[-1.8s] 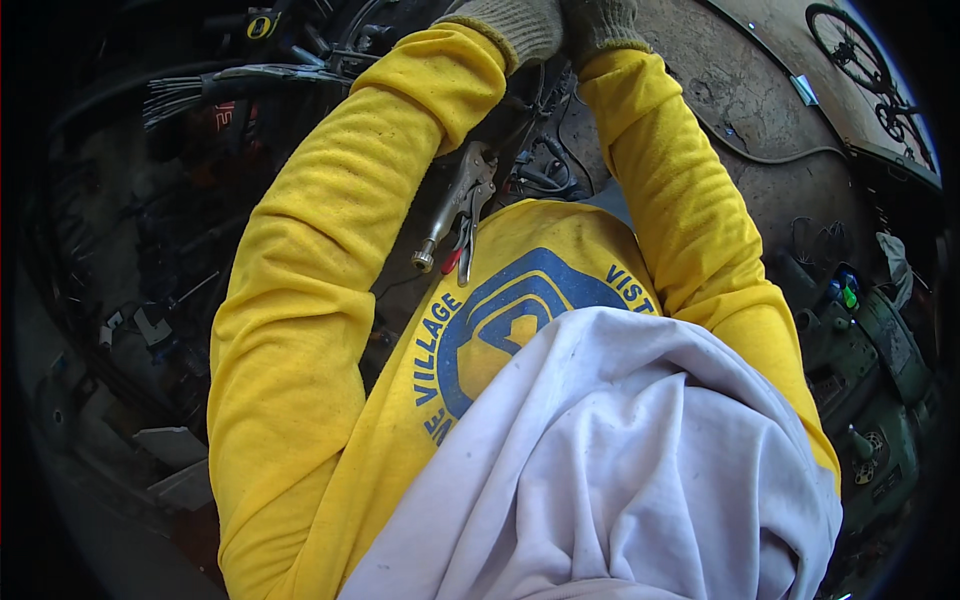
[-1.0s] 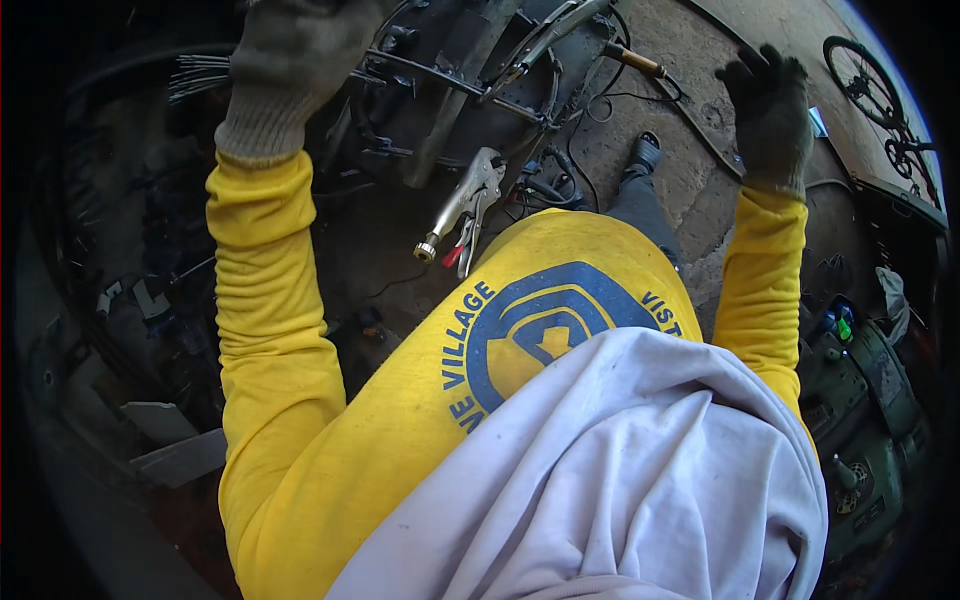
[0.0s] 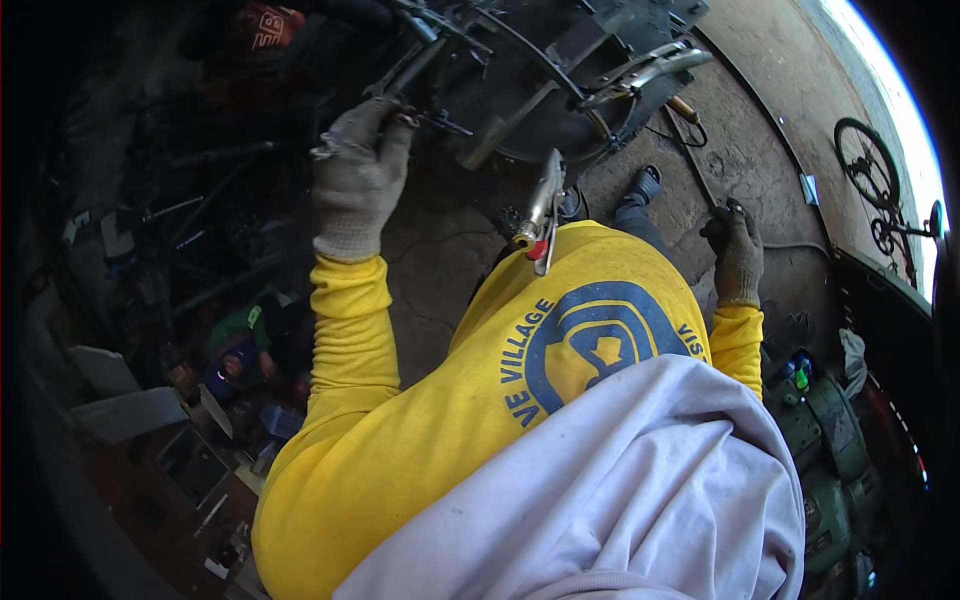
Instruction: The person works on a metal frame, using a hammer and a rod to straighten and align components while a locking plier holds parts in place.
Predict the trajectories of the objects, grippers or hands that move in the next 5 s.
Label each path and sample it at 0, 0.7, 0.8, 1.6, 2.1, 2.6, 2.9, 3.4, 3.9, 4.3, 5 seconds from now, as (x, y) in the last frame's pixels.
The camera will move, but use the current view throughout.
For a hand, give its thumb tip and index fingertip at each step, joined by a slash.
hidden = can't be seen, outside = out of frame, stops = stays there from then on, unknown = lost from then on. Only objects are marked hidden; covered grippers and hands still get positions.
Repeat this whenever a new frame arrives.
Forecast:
metal-handled hammer: (415, 66) (417, 64) (423, 59) (318, 135) outside (617, 67) (642, 57) (688, 18) (664, 77) (693, 54) (351, 83)
left hand: (398, 118)/(386, 95) (402, 80)/(386, 63) (418, 77)/(405, 64) (342, 193)/(349, 187) (588, 81)/(589, 56) (477, 21)/(409, 30) (501, 17)/(427, 23) (505, 13)/(457, 16) (498, 21)/(425, 44) (361, 34)/(368, 5) (370, 95)/(361, 100)
right hand: (737, 208)/(726, 200) (725, 200)/(718, 190) (728, 207)/(722, 196) (716, 165)/(709, 145) outside (639, 121)/(626, 132) (655, 113)/(632, 115) (703, 75)/(662, 65) (676, 133)/(653, 123) (695, 112)/(675, 89) (731, 40)/(729, 38)

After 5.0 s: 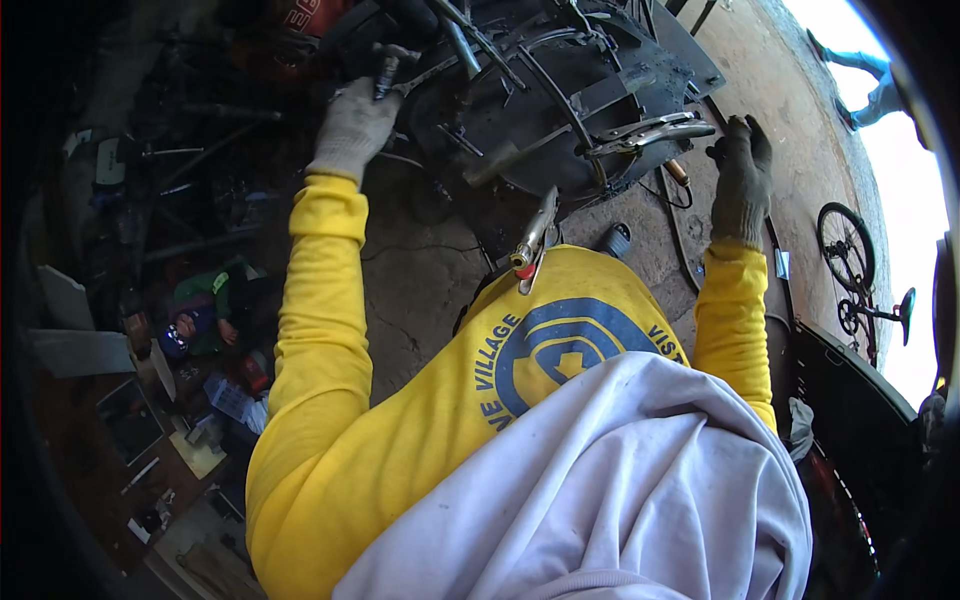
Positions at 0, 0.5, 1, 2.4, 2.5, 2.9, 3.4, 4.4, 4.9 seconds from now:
long steel locking pliers: (651, 135) (653, 136) (643, 134) (692, 152) (689, 155) (694, 172) (673, 168) (664, 149) (663, 150)
left hand: (400, 93)/(389, 95) (488, 49)/(499, 28) (443, 30)/(434, 11) (660, 169)/(643, 159) (644, 163)/(638, 150) (657, 163)/(663, 157) (543, 101)/(572, 94) (548, 106)/(573, 105) (551, 111)/(575, 110)
right hand: (738, 119)/(737, 116) (705, 107)/(689, 112) (695, 95)/(682, 104) (723, 107)/(719, 115) (713, 114)/(709, 124) (710, 112)/(678, 80) (717, 113)/(690, 83) (704, 99)/(686, 91) (703, 89)/(692, 79)

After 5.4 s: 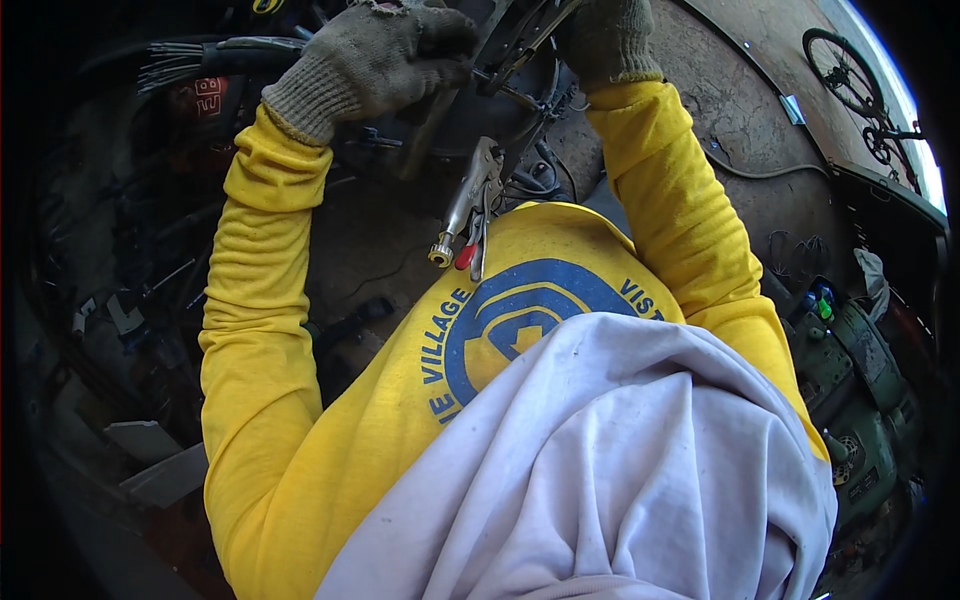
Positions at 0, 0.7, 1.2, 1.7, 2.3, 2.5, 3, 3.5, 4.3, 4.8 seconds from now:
long steel locking pliers: (535, 33) outside outside outside outside (557, 10) (538, 26) stops
left hand: (450, 63)/(471, 40) (553, 27)/outside (546, 26)/outside (552, 23)/outside (547, 32)/(524, 1) (546, 34)/(533, 6) (432, 66)/(447, 42) stops

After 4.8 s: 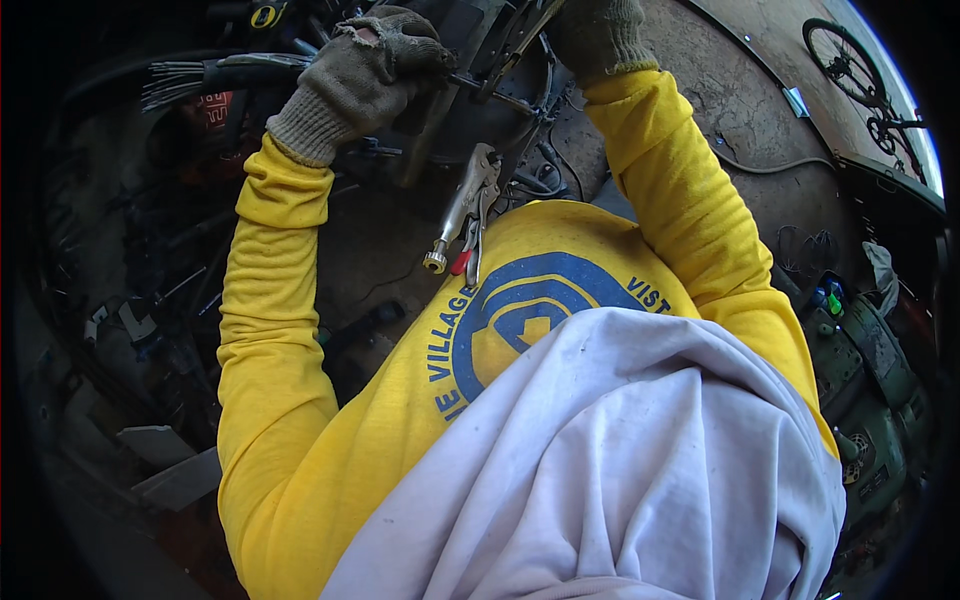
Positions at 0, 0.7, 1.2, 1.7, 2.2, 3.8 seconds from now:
long steel locking pliers: (525, 34) hidden hidden outside outside (526, 37)
left hand: (421, 80)/(438, 58) (555, 10)/outside (543, 9)/outside (542, 6)/outside (555, 14)/outside (360, 239)/(351, 214)
right hand: outside outside outside outside outside (744, 221)/(742, 229)

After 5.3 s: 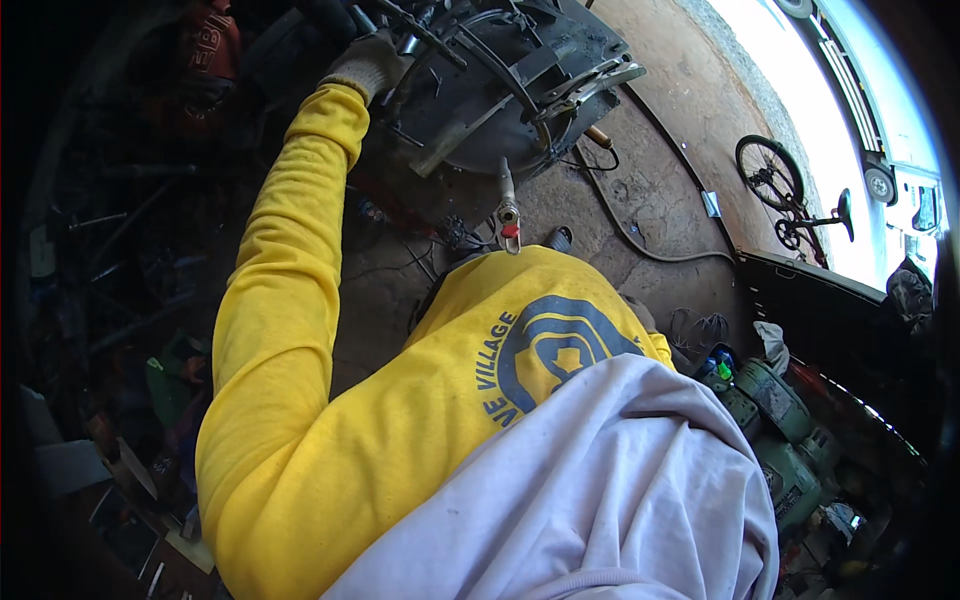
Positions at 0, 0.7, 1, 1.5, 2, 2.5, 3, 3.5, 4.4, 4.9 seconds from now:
metal-handled hammer: (401, 60) (312, 136) (438, 49) (573, 86) (583, 77) (566, 81) (608, 65) (601, 82) (676, 131) (639, 136)
left hand: (409, 52)/(385, 42) (313, 175)/(318, 150) (451, 98)/(426, 39) (450, 49)/(372, 52) (478, 36)/(406, 57) (468, 33)/(408, 74) (461, 41)/(402, 77) (475, 36)/(414, 87) (417, 49)/(386, 76) (415, 56)/(371, 78)
right hand: (614, 290)/(613, 298) (633, 217)/(627, 210) (621, 88)/(599, 50) (588, 126)/(574, 127) (586, 123)/(568, 136) (597, 107)/(574, 123) (622, 109)/(590, 111) (609, 126)/(586, 129) (675, 165)/(647, 151) (645, 168)/(625, 161)

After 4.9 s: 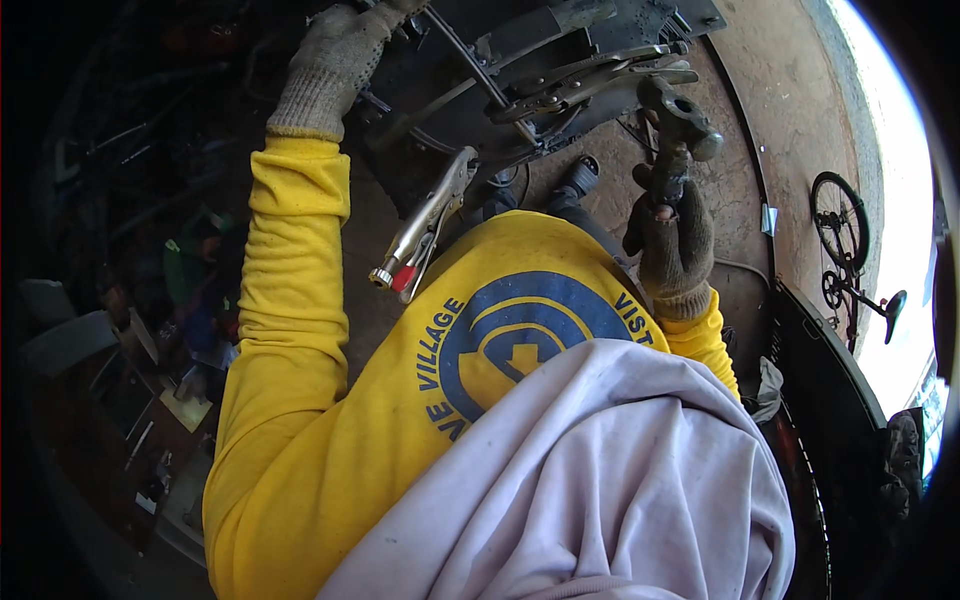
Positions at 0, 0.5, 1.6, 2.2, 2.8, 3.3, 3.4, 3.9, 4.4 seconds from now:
metal-handled hammer: (672, 154) (540, 110) (597, 55) (601, 82) (620, 48) (629, 49) (662, 46) (604, 53) (658, 127)
left hand: (392, 1)/(357, 17) (457, 14)/(386, 31) outside/(384, 13) (458, 9)/outside (463, 25)/(393, 2) outside/(396, 17) outside/(400, 23) outside/(410, 14) (316, 65)/(315, 45)
right hand: (659, 202)/(643, 177) (554, 170)/(552, 150) (581, 129)/(558, 136) (588, 148)/(575, 131) (601, 119)/(580, 134) (608, 131)/(587, 147) (658, 113)/(608, 126) (577, 132)/(563, 154) (646, 182)/(619, 173)

